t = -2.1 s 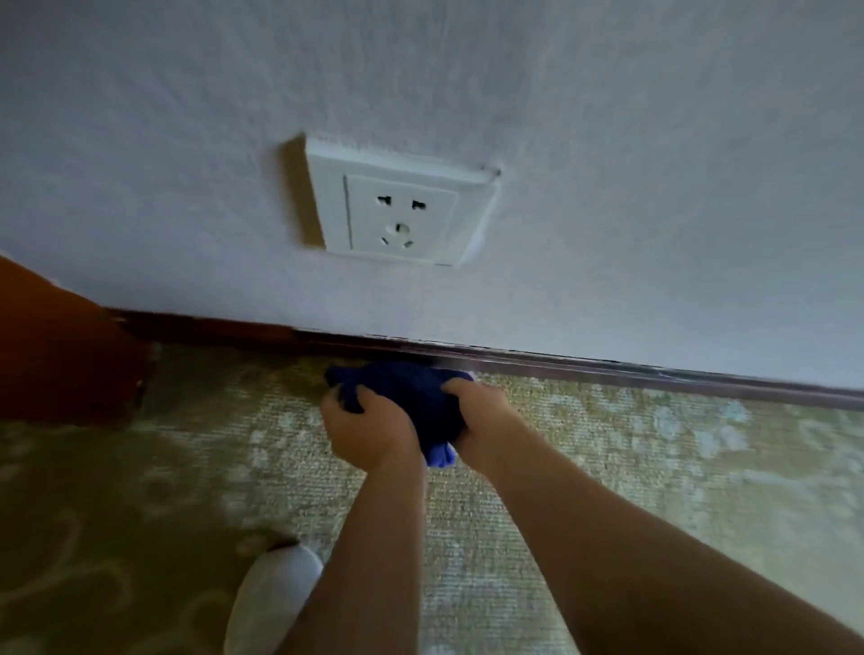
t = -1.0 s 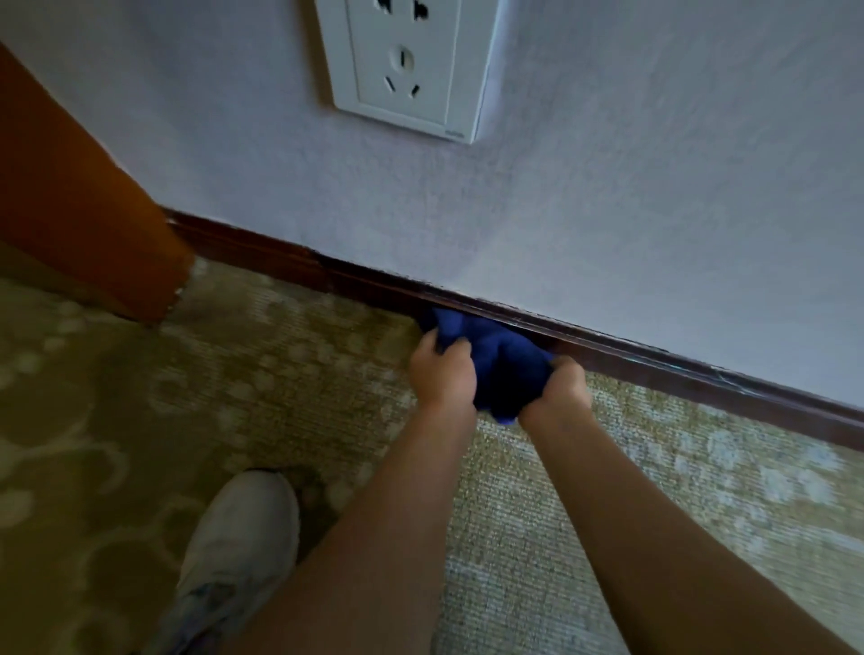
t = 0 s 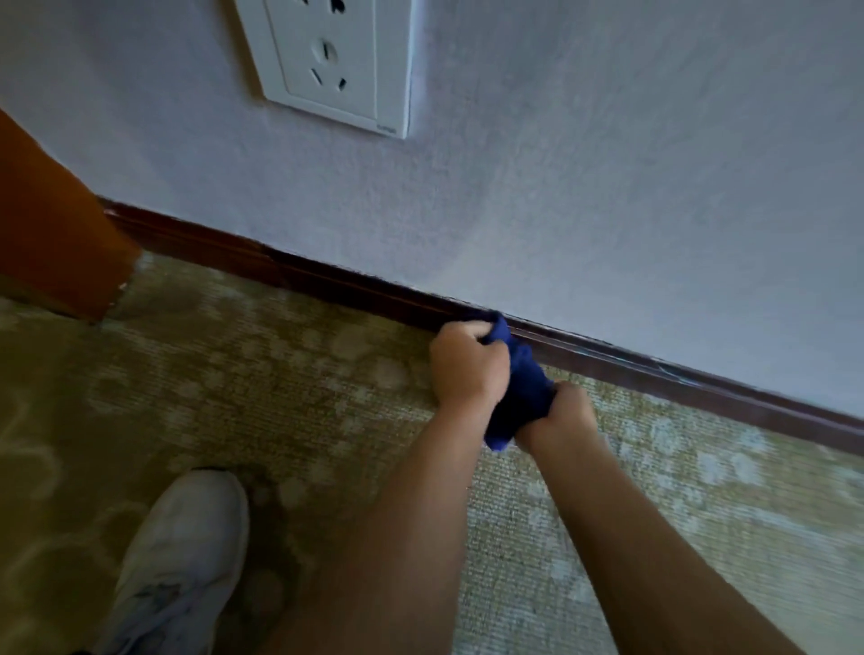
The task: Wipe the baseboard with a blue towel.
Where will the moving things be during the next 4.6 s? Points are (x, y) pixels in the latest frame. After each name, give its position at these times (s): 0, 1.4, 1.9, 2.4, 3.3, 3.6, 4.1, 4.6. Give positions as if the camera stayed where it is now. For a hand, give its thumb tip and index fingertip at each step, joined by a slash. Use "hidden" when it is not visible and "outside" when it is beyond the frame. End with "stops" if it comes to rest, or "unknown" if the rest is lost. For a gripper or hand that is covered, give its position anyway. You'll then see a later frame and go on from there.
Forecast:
blue towel: (520, 382) (548, 379) (566, 424) (569, 407) (613, 396) (615, 399) (626, 394) (738, 432)
left hand: (492, 337)/(497, 332) (512, 356)/(522, 355) (540, 420)/(519, 407) (531, 400)/(525, 394) (576, 364)/(559, 351) (574, 362)/(557, 347) (583, 361)/(579, 352) (697, 389)/(696, 387)
right hand: (533, 381)/(511, 363) (581, 374)/(563, 367) unknown

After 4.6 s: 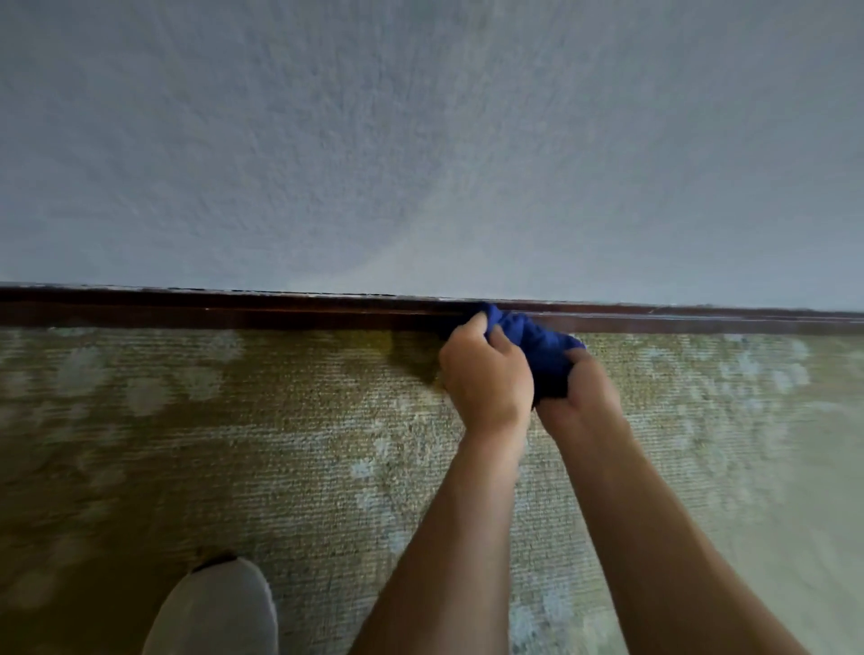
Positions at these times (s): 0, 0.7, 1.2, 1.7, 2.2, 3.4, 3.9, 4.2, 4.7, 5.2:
blue towel: (539, 351) (475, 354) (493, 372) (547, 350) (533, 359) (571, 351) (625, 346) (670, 343) (572, 374) (619, 355)
left hand: (484, 323)/(490, 319) (448, 339)/(434, 327) (454, 357)/(435, 362) (513, 339)/(509, 319) (499, 322)/(470, 313) (522, 329)/(507, 320) (585, 321)/(589, 322) (633, 316)/(640, 332) (540, 360)/(517, 362) (576, 350)/(561, 338)
right hand: (550, 351)/(542, 349) (495, 346)/(486, 337) (519, 362)/(511, 351) (595, 335)/(574, 334) (576, 347)/(553, 345) (589, 358)/(573, 342) (651, 330)/(633, 322) (678, 339)/(685, 331) (609, 358)/(604, 340) (647, 375)/(636, 360)

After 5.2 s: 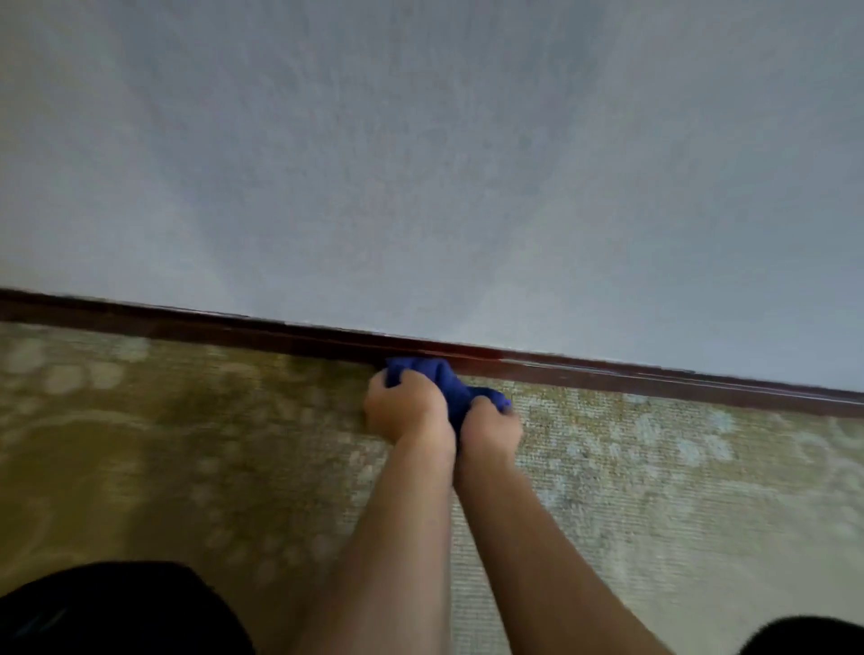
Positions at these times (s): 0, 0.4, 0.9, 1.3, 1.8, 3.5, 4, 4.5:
blue towel: (447, 389) (590, 419) (587, 412) (569, 405) (580, 411) (664, 420) (666, 422) (656, 415)
left hand: (396, 378)/(393, 368) (537, 401)/(529, 388) (515, 389)/(499, 396) (535, 366)/(520, 362) (563, 368)/(549, 362) (645, 379)/(642, 377) (657, 387)/(656, 380) (637, 394)/(607, 386)
right hand: (471, 411)/(475, 398) (636, 451)/(614, 447) (623, 408)/(609, 396) (592, 396)/(584, 383) (594, 400)/(593, 392) (691, 408)/(687, 396) (692, 399)/(673, 396) (680, 404)/(680, 401)

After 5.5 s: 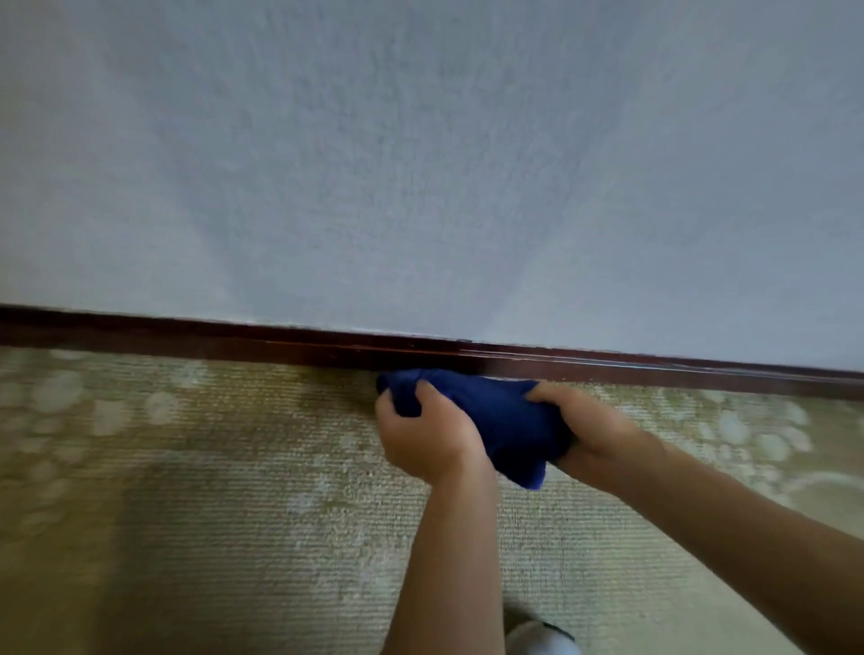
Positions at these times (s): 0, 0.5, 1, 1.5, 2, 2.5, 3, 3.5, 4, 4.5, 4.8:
blue towel: (490, 417) (472, 408) (539, 405) (559, 412) (593, 411) (598, 406) (582, 403) (589, 401) (600, 401) (613, 409) (706, 424)
left hand: (417, 383)/(398, 380) (409, 364)/(388, 362) (523, 374)/(509, 360) (542, 377)/(541, 361) (579, 380)/(576, 361) (591, 385)/(578, 363) (558, 376)/(542, 372) (555, 379)/(548, 368) (560, 389)/(540, 374) (559, 385)/(547, 381) (635, 400)/(614, 383)
right hand: (524, 401)/(510, 401) (504, 407)/(499, 399) (553, 407)/(540, 403) (574, 408)/(566, 404) (606, 405)/(592, 400) (611, 402)/(606, 392) (597, 389)/(588, 376) (620, 390)/(614, 381) (643, 379)/(646, 375) (648, 398)/(642, 394) (730, 418)/(706, 411)

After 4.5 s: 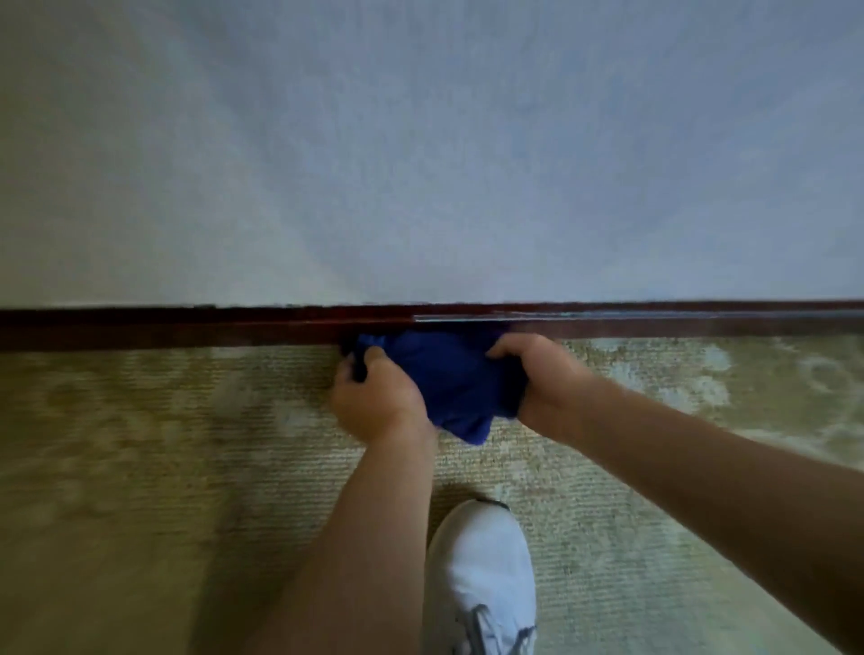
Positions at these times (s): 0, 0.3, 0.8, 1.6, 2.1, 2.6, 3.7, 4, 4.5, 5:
blue towel: (443, 375) (520, 394) (469, 382) (535, 388) (556, 385) (607, 389) (633, 374) (624, 368) (643, 372) (661, 368)
left hand: (372, 352)/(369, 347) (415, 370)/(406, 347) (416, 333)/(392, 318) (511, 320)/(495, 306) (534, 325)/(515, 309) (610, 324)/(596, 316) (579, 343)/(581, 332) (593, 323)/(586, 311) (629, 322)/(607, 308) (657, 335)/(607, 347)
right hand: (484, 360)/(477, 355) (554, 383)/(528, 375) (485, 374)/(476, 364) (547, 384)/(538, 377) (575, 367)/(553, 360) (627, 371)/(617, 371) (687, 345)/(668, 341) (662, 339)/(647, 333) (667, 347)/(652, 340) (690, 337)/(696, 341)

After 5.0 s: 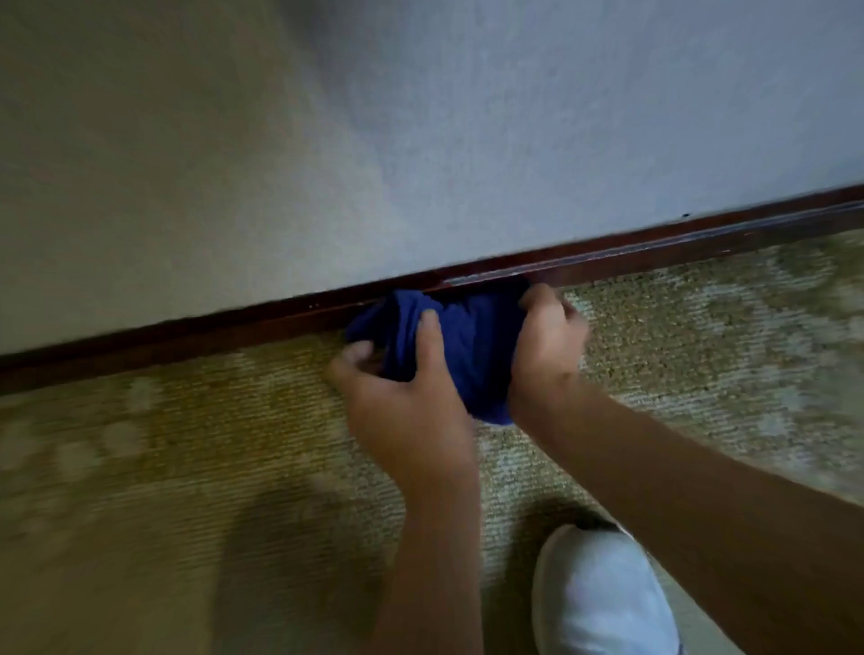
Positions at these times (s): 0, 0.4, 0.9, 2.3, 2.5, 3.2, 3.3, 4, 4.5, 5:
blue towel: (460, 346) (466, 350) (451, 378) (535, 333) (639, 318) (689, 282) (645, 309) (690, 305) (740, 297) (752, 326)
left hand: (420, 313)/(374, 336) (422, 319)/(418, 345) (400, 359)/(402, 343) (487, 298)/(474, 281) (634, 298)/(621, 255) (692, 272)/(691, 236) (632, 279)/(618, 251) (675, 263)/(662, 247) (732, 253)/(718, 235) (722, 243)/(711, 266)
right hand: (519, 293)/(519, 299) (516, 292)/(515, 299) (475, 343)/(465, 332) (552, 335)/(531, 329) (644, 325)/(619, 325) (695, 311)/(666, 307) (671, 303)/(651, 294) (715, 279)/(701, 267) (759, 278)/(754, 264) (815, 263)/(807, 251)

